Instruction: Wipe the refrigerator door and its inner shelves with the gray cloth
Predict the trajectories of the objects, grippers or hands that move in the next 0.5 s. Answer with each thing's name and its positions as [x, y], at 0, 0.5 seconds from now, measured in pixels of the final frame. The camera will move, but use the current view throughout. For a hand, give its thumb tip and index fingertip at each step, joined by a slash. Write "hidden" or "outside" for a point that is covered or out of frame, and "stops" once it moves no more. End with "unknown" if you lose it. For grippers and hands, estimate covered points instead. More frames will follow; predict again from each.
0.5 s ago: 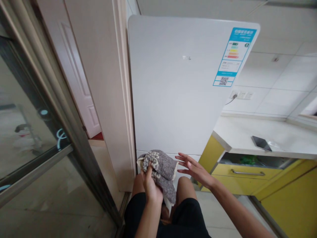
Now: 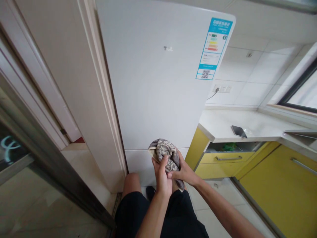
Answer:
gray cloth: [166, 155] [202, 136]
left hand: [165, 155]/[158, 149] [183, 160]/[181, 153]
right hand: [169, 174]/[171, 147] [202, 141]/[207, 136]

